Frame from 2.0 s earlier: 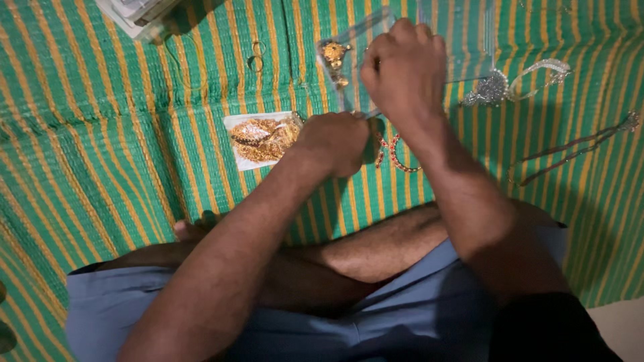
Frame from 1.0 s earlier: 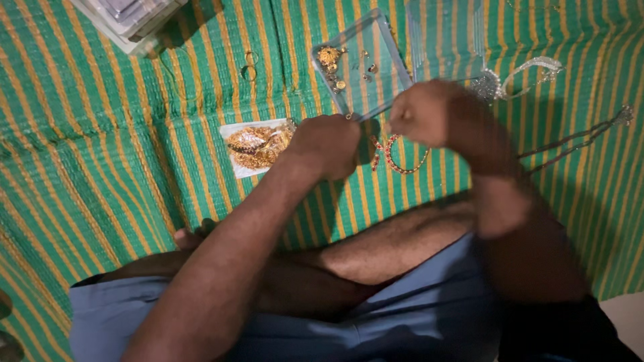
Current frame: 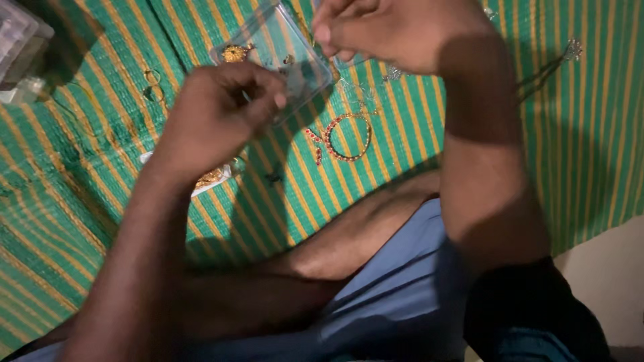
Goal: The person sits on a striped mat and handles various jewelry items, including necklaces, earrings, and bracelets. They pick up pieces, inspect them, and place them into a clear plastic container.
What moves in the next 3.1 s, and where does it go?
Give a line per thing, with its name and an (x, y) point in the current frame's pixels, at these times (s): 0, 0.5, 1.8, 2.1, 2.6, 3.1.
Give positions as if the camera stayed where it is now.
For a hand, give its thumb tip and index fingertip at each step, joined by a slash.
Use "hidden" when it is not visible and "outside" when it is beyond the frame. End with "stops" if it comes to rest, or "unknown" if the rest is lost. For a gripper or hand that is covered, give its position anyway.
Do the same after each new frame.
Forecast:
tiny gold stud earring: hidden hidden (178, 59) (180, 52) (191, 50) (214, 51)
left hand: (277, 104)/(280, 100) (197, 58)/(209, 60) (153, 53)/(135, 50) (156, 45)/(138, 38) (165, 44)/(137, 19) (188, 55)/(162, 29)
right hand: (329, 32)/(328, 30) (219, 52)/(206, 36) (196, 70)/(184, 49) (194, 61)/(179, 40) (202, 57)/(191, 37) (231, 53)/(222, 34)

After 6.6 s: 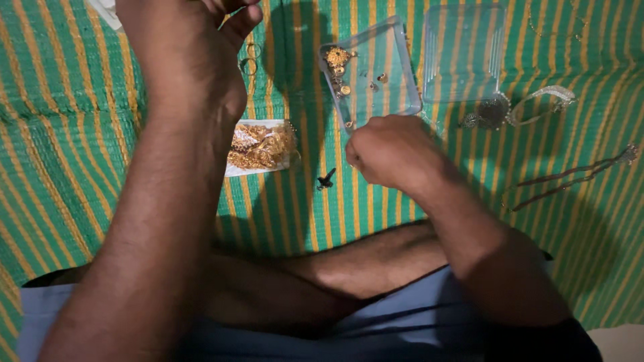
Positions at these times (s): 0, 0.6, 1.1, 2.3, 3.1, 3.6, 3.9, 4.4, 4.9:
ornate gold pendant with green stone: (337, 57) (337, 57) (337, 57) hidden hidden hidden (354, 34) (391, 64) (429, 53)
small clear square plastic box: (370, 73) (370, 73) (370, 73) (370, 73) (374, 74) (369, 54) (376, 83) stops
right hand: (370, 160)/(357, 162) (369, 96)/(370, 88) (356, 103)/(358, 99) (390, 44)/(398, 35) (370, 84)/(365, 63) (350, 74)/(336, 57) (344, 50)/(345, 30) (396, 76)/(390, 51) (440, 74)/(437, 27)

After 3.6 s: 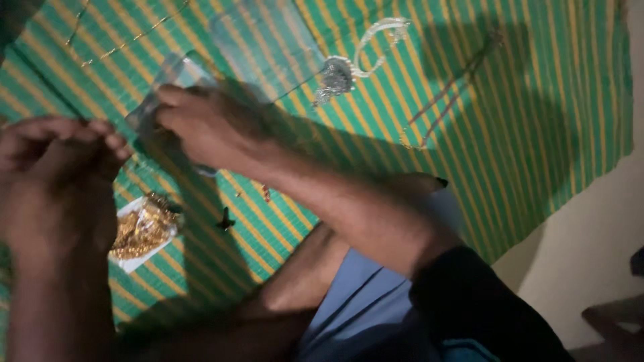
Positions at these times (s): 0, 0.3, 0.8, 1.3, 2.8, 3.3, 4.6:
ornate gold pendant with green stone: hidden (133, 114) (156, 133) (140, 127) (166, 141) (164, 141) (151, 141)
small clear square plastic box: (186, 109) (212, 127) stops
left hand: (82, 136)/(72, 139) (70, 139)/(82, 134) (127, 140)/(141, 131) (114, 135)/(136, 129) (147, 160)/(161, 152) (144, 157)/(157, 150) (143, 154)/(138, 137)
right hand: (189, 131)/(166, 125) (143, 127)/(135, 110) (167, 140)/(148, 122) (185, 125)/(144, 96) (198, 101)/(179, 90) (199, 101)/(179, 89) (185, 102)/(166, 95)

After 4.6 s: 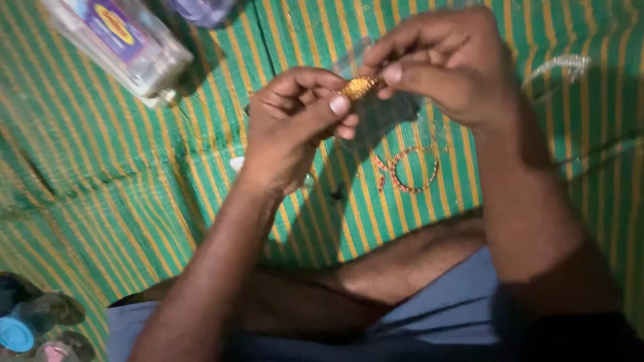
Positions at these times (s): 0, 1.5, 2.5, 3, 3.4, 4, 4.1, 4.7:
ornate gold pendant with green stone: (357, 87) (348, 97) (403, 158) (400, 145) (387, 146) (378, 140) stops
patterned gold ring: hidden hidden (335, 121) (308, 110) (285, 100) (324, 121) (323, 114) (343, 108)
left hand: (337, 97)/(338, 83) (345, 98)/(357, 95) (316, 72)/(320, 87) (284, 65)/(289, 81) (281, 63)/(293, 77) (261, 44)/(323, 54) (255, 42)/(336, 50) (277, 61)/(355, 46)
right hand: (387, 64)/(377, 53) (385, 61)/(378, 62) (422, 152)/(421, 139) (421, 140)/(414, 129) (408, 139)/(400, 129) (404, 115)/(400, 107) (391, 105)/(390, 97) (365, 114)/(369, 109)

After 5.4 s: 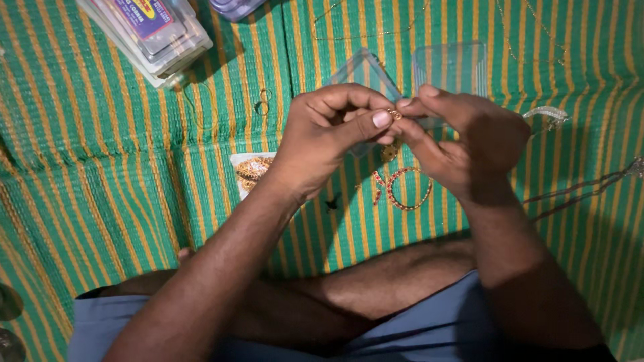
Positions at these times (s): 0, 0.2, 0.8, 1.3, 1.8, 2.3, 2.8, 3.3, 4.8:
patterned gold ring: (394, 115) (393, 117) (394, 120) (376, 116) hidden hidden hidden hidden hidden
left hand: (382, 115)/(390, 107) (382, 115)/(390, 108) (385, 117)/(393, 115) (371, 116)/(371, 120) (333, 165)/(327, 155) (305, 77)/(306, 85) (305, 68)/(304, 67) (313, 71)/(314, 65) (370, 105)/(371, 93)
right hand: (393, 114)/(425, 90) (393, 120)/(428, 95) (390, 126)/(413, 106) (387, 115)/(401, 82) (362, 130)/(350, 120) (357, 124)/(361, 118) (359, 125)/(359, 109) (359, 133)/(363, 119) (390, 94)/(382, 96)

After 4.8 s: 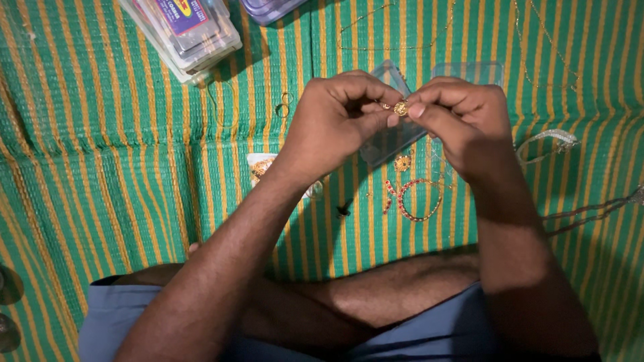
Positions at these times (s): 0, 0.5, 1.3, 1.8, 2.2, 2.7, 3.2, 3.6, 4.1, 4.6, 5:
gold ring with round face: (401, 109) (402, 110) (370, 73) hidden hidden hidden hidden hidden hidden hidden hidden
silver ring: hidden hidden hidden hidden (392, 107) (407, 111) (410, 114) (411, 111) (407, 101) (309, 49) hidden
left hand: (395, 116)/(397, 104) (395, 117)/(399, 104) (358, 73)/(360, 58) unknown
right hand: (414, 107)/(406, 109) (417, 106)/(412, 111) (399, 101)/(399, 100) (366, 134)/(365, 127) (399, 119)/(392, 112) (409, 132)/(407, 113) (411, 124)/(414, 113) (411, 120)/(413, 105) (418, 115)/(407, 111) (432, 75)/(423, 77) (414, 86)/(409, 83)

